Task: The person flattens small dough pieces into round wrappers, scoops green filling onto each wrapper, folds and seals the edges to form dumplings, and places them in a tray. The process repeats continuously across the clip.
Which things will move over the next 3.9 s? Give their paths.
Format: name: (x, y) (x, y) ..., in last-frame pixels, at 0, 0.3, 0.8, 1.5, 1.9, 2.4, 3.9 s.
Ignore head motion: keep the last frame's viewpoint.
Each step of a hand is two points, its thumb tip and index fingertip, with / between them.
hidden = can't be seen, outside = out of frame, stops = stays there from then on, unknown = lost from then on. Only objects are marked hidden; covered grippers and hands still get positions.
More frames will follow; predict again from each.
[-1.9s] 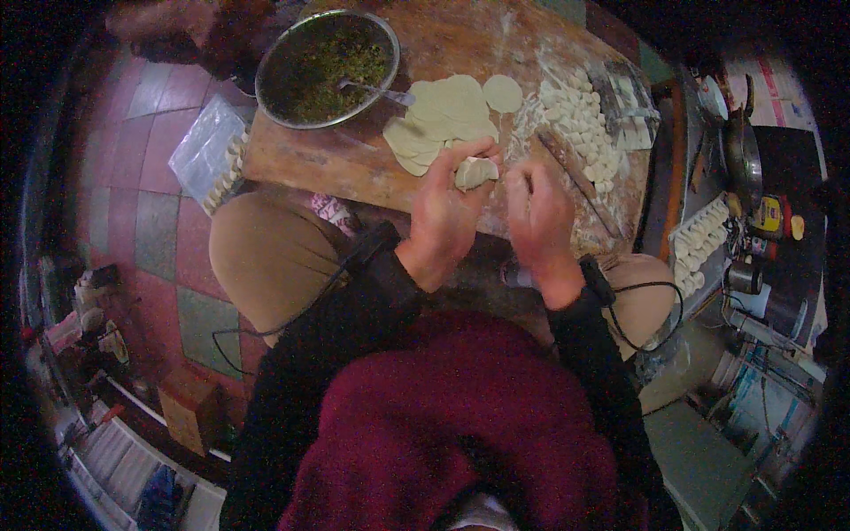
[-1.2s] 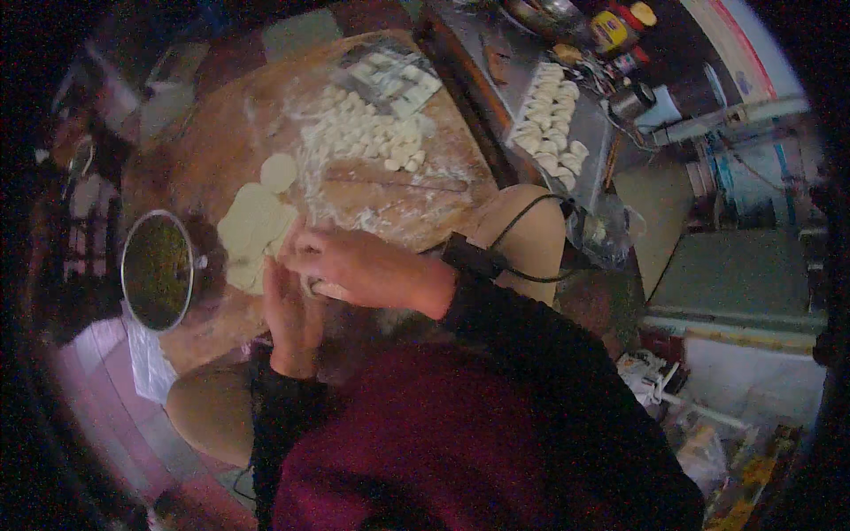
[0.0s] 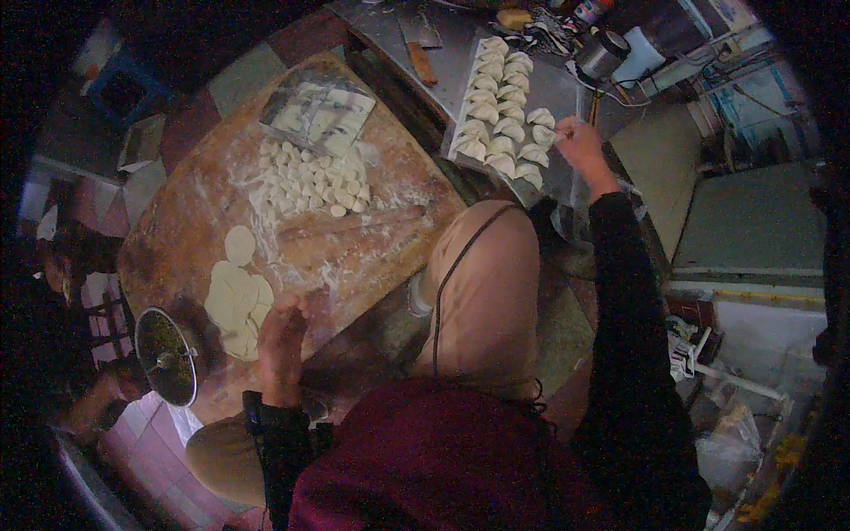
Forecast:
dumpling wrapper: (239, 244) (239, 244) (239, 244) (239, 244) (239, 244) (247, 240) (214, 396)
left hand: (283, 311)/(293, 302) (288, 311)/(297, 302) (283, 312)/(296, 302) (288, 321)/(297, 317) (252, 338)/(252, 328) (244, 345)/(243, 334) (214, 402)/(208, 382)
right hand: (557, 131)/(557, 123) (542, 133)/(537, 123) (549, 123)/(546, 112) (511, 101)/(503, 84) (270, 268)/(270, 260) (249, 238)/(248, 226) (196, 343)/(200, 347)

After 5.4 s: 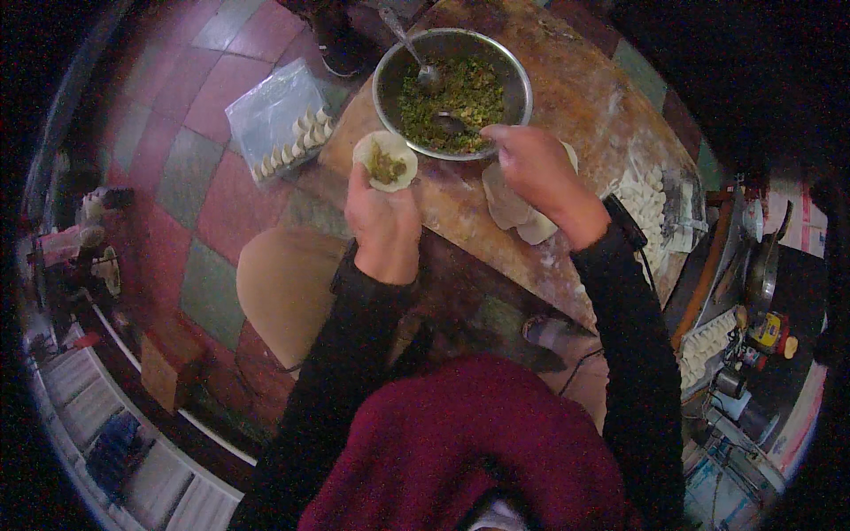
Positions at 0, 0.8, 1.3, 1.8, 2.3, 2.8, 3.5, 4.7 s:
dumpling wrapper: (385, 161) (390, 150) (417, 148) (441, 161) (555, 208) (596, 251) (607, 251) (623, 254)
metal spoon: (471, 130) (468, 128) (453, 144) (488, 132) (459, 123) stops
left hand: (356, 160)/(372, 136) (359, 148)/(379, 122) (386, 142)/(408, 120) (414, 139)/(437, 124) (544, 186)/(565, 177) (587, 224)/(600, 218) (615, 253)/(624, 239) (602, 258)/(619, 225)
right hand: (504, 148)/(486, 133) (502, 146)/(479, 140) (500, 194)/(475, 162) (514, 142)/(507, 129) (573, 219)/(577, 212) (593, 287)/(605, 273) (619, 241)/(622, 228) (621, 247)/(615, 227)

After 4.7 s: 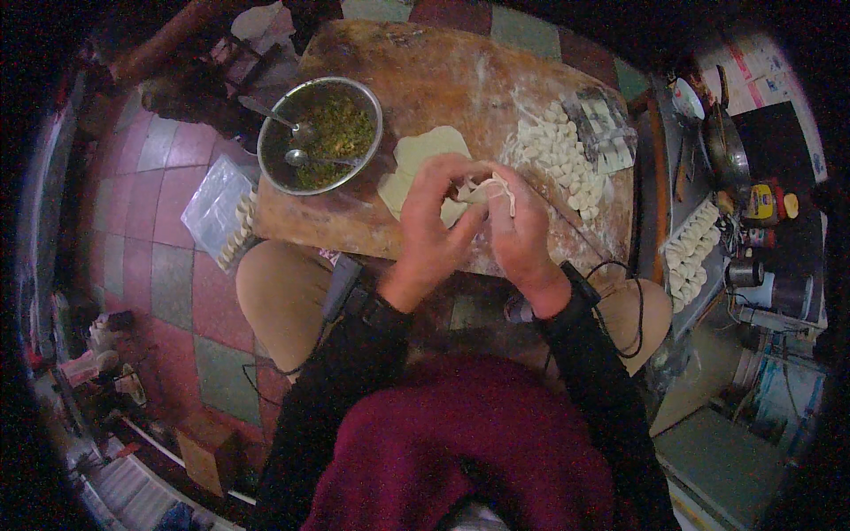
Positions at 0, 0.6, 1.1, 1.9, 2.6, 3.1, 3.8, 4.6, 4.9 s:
dumpling wrapper: (487, 191) (482, 201) (476, 207) (470, 214) (489, 217) (551, 233) (699, 263) hidden hidden
left hand: (480, 207)/(476, 168) (479, 207)/(489, 165) (473, 212)/(503, 182) (449, 195)/(482, 184) (458, 198)/(497, 195) (492, 201)/(521, 207) (464, 204)/(477, 207) (421, 211)/(425, 201) (397, 207)/(401, 198)
right hand: (491, 187)/(481, 172) (489, 203)/(467, 195) (480, 219)/(466, 215) (472, 209)/(475, 177) (480, 239)/(478, 230) (554, 233)/(553, 210) (702, 269)/(703, 256) (489, 174)/(488, 167) (499, 140)/(500, 138)

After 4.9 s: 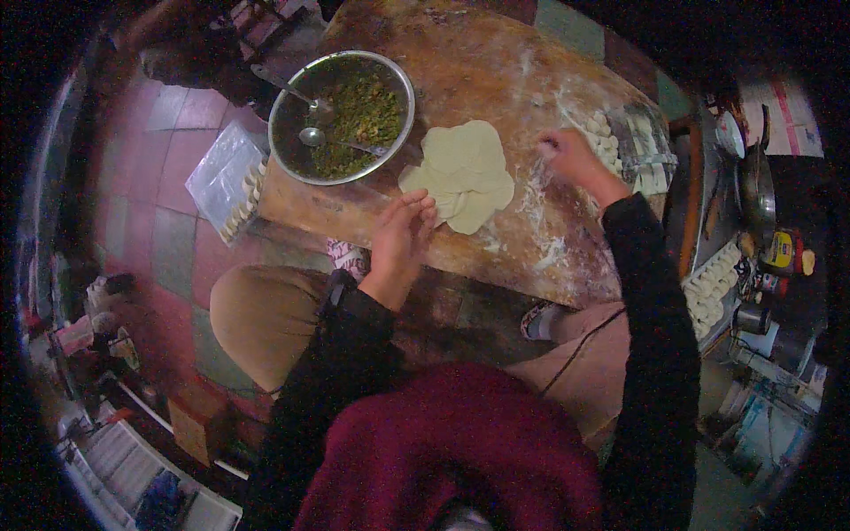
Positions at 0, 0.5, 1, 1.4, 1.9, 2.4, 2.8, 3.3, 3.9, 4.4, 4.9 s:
dumpling wrapper: (478, 139) (476, 140) (443, 159) (368, 212) (337, 214) (313, 202) (279, 184) (326, 150) (323, 147) (324, 151) (321, 158)
metal spoon: (344, 143) (344, 143) (344, 143) (334, 146) (359, 124) (368, 155) (364, 149) (347, 154) (383, 147) (363, 150) (376, 127)
left hand: (418, 204)/(424, 194) (422, 196)/(428, 186) (408, 187)/(427, 176) (358, 199)/(373, 177) (324, 212)/(335, 188) (301, 199)/(310, 175) (270, 185)/(275, 159) (309, 146)/(323, 126) (301, 150)/(319, 121) (310, 149)/(327, 124) (304, 152)/(320, 128)
right hand: (537, 144)/(537, 140) (494, 134)/(495, 129) (469, 150)/(470, 137) (388, 145)/(395, 135) (375, 130)/(376, 123) (398, 153)/(388, 151) (396, 145)/(386, 150) (402, 180)/(370, 159) (437, 164)/(408, 146) (419, 161)/(392, 143) (411, 154)/(398, 135)

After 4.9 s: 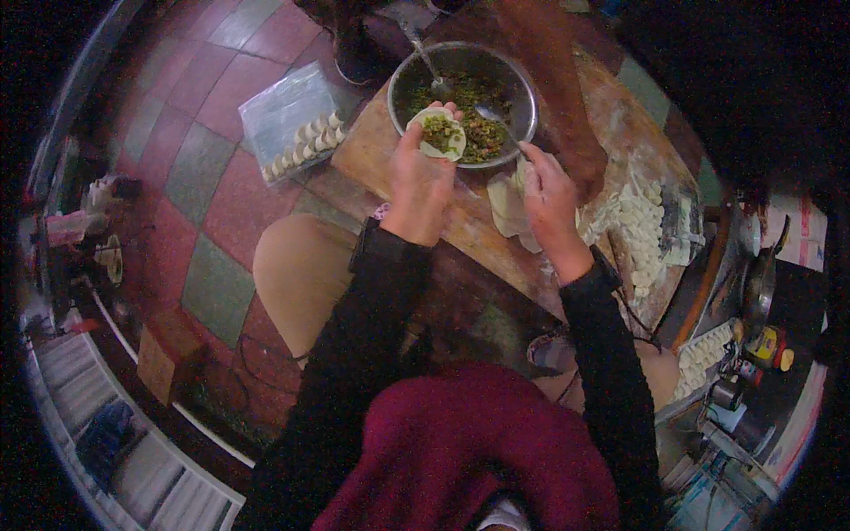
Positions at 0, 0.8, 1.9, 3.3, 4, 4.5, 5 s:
dumpling wrapper: (437, 134) (551, 213) (596, 246) (606, 250) (608, 261) (606, 259) (597, 264)
metal spoon: (506, 130) (508, 164) stops
left hand: (414, 121)/(436, 105) (535, 189)/(565, 185) (609, 255)/(621, 230) (605, 264)/(615, 225) (603, 267)/(608, 250) (617, 270)/(621, 242) (612, 269)/(630, 240)
right hand: (526, 167)/(521, 145) (571, 250)/(578, 231) (604, 247)/(602, 229) (623, 251)/(611, 236) (634, 261)/(614, 243) (630, 260)/(607, 248) (617, 263)/(596, 251)

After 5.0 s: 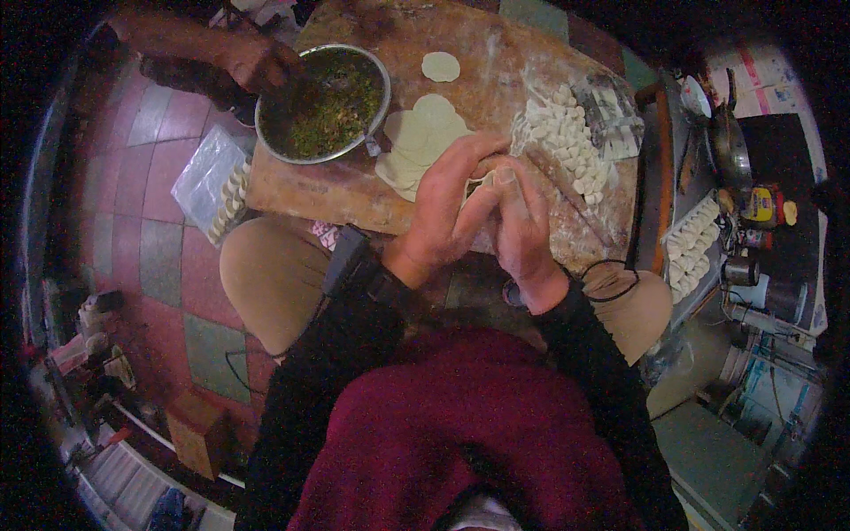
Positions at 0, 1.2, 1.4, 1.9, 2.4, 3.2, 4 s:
dumpling wrapper: (479, 183) (468, 197) (467, 177) (460, 173) (461, 171) (472, 190) hidden
left hand: (494, 181)/(504, 143) (444, 162)/(487, 150) (439, 159)/(470, 149) (454, 165)/(470, 144) (426, 146)/(479, 138) (445, 162)/(478, 156) (491, 174)/(511, 177)
right hand: (501, 172)/(475, 172) (472, 179)/(467, 169) (480, 162)/(485, 155) (459, 183)/(464, 181) (472, 194)/(482, 171) (473, 199)/(476, 158) (807, 269)/(811, 253)

